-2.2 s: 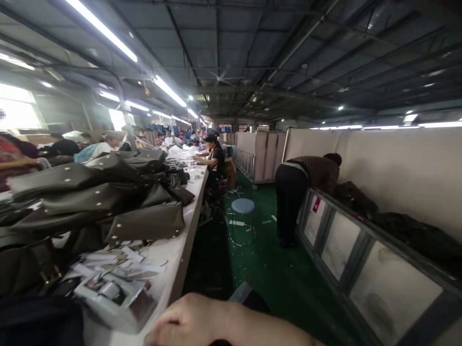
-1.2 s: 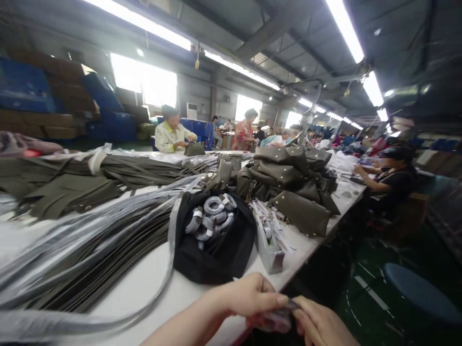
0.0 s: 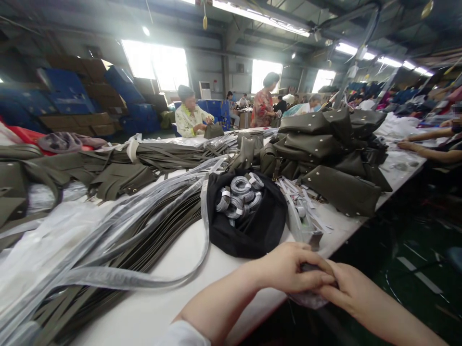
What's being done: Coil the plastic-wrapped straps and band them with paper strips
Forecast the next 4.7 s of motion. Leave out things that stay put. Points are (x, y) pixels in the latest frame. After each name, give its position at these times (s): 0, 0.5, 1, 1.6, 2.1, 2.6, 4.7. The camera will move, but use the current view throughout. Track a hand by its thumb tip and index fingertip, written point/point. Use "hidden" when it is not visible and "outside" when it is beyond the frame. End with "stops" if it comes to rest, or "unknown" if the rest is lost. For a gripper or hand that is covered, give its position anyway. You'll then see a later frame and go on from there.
plastic-wrapped strap coil: (310, 286) (295, 244) (271, 222) (277, 225) (279, 227) (276, 225) (309, 265)
white paper strip with brown back: hidden hidden hidden hidden hidden (311, 242) (307, 226)
white paper strip: hidden (278, 261) (278, 261) (280, 257) (279, 258) (293, 273) (293, 273)
left hand: (331, 274)/(334, 272) (293, 225)/(298, 224) (269, 205)/(274, 204) (274, 206)/(279, 206) (277, 209)/(282, 208) (274, 207)/(279, 206) (316, 245)/(315, 241)
right hand: (312, 279)/(303, 269) (304, 245)/(294, 241) (289, 263)/(288, 264) (296, 267)/(294, 265) (295, 266)/(295, 267) (315, 248)/(309, 248) unknown

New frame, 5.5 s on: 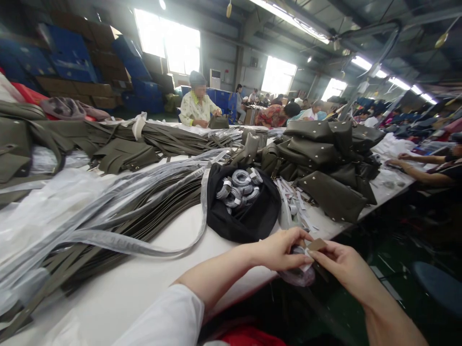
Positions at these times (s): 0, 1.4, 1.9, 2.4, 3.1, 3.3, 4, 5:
plastic-wrapped strap coil: (298, 267) (275, 220) (281, 226) (286, 230) (287, 231) (287, 232) (293, 237) (300, 236)
white paper strip with brown back: (315, 246) (282, 218) (288, 226) (294, 230) (294, 232) (294, 234) (295, 231) hidden
left hand: (312, 265)/(313, 243) (285, 209)/(286, 210) (290, 216)/(290, 215) (293, 221)/(295, 220) (294, 223)/(295, 222) (293, 224)/(295, 222) (300, 232)/(302, 227) (315, 256)/(325, 243)
right hand: (308, 251)/(305, 252) (303, 221)/(304, 225) (313, 238)/(312, 243) (315, 238)/(318, 247) (308, 242)/(306, 244) (312, 244)/(313, 249) (302, 241)/(298, 246) (300, 235)/(299, 241)

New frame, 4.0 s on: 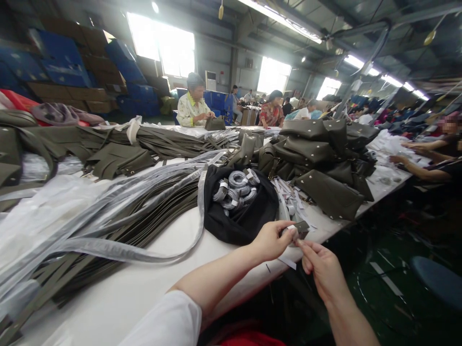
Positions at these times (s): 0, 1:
left hand: (297, 232)/(299, 227) (311, 257)/(322, 243)

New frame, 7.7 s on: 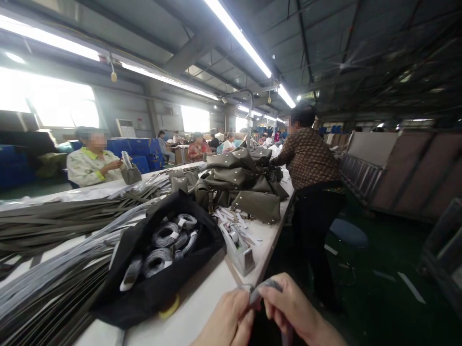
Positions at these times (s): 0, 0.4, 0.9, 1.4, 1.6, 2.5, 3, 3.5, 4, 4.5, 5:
plastic-wrapped strap coil: (258, 291) (222, 278) (260, 265) (223, 285) (239, 295) (214, 289) (221, 289) (195, 265) (224, 298) (232, 308) (230, 310)
left hand: (258, 310)/(260, 318) (221, 273)/(224, 274) unknown
right hand: (256, 289)/(264, 316) (230, 335)/(228, 322) (263, 273)/(259, 250) outside (253, 299)/(255, 306) unknown

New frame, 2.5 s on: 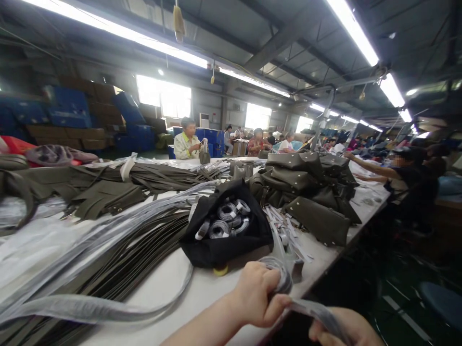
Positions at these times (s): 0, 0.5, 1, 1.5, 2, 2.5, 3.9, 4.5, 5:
plastic-wrapped strap coil: (276, 275) (277, 279) (258, 245) (278, 288) (289, 302) (286, 302) (298, 299) (294, 301) (289, 301)
left hand: (288, 290)/(270, 299) (266, 245)/(277, 276) (266, 248)/(269, 253) (290, 294)/(265, 298) (278, 262)/(285, 304) (278, 261)/(280, 303) (275, 255)/(295, 288) (287, 268)/(295, 275) (292, 276)/(295, 286)

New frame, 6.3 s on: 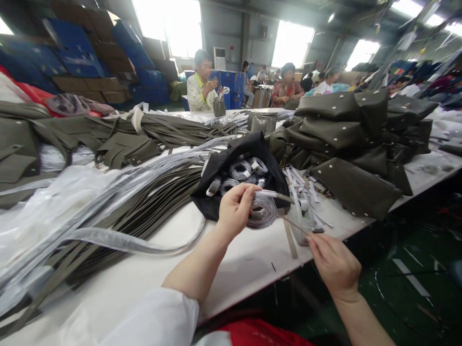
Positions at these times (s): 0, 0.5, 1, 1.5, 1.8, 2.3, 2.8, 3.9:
plastic-wrapped strap coil: (261, 210) (264, 225) (266, 224) (264, 221) (274, 231) (287, 244) (284, 237) (274, 224)
white paper strip: (296, 225) (274, 256) stops
white paper strip with brown back: (290, 238) (290, 243) (291, 241) (311, 234) (291, 275) (292, 262) hidden hidden
left hand: (255, 189)/(261, 193) (260, 200)/(270, 203) (262, 200)/(271, 203) (268, 200)/(272, 204) (285, 217)/(285, 218) (295, 234)/(295, 236) (290, 223)/(293, 220) (279, 209)/(283, 208)
right hand: (312, 238)/(311, 233) (283, 254)/(287, 252) (293, 243)/(295, 250) (314, 251)/(306, 247) (302, 286)/(296, 292) (309, 270)/(303, 277) (266, 263)/(261, 257) unknown

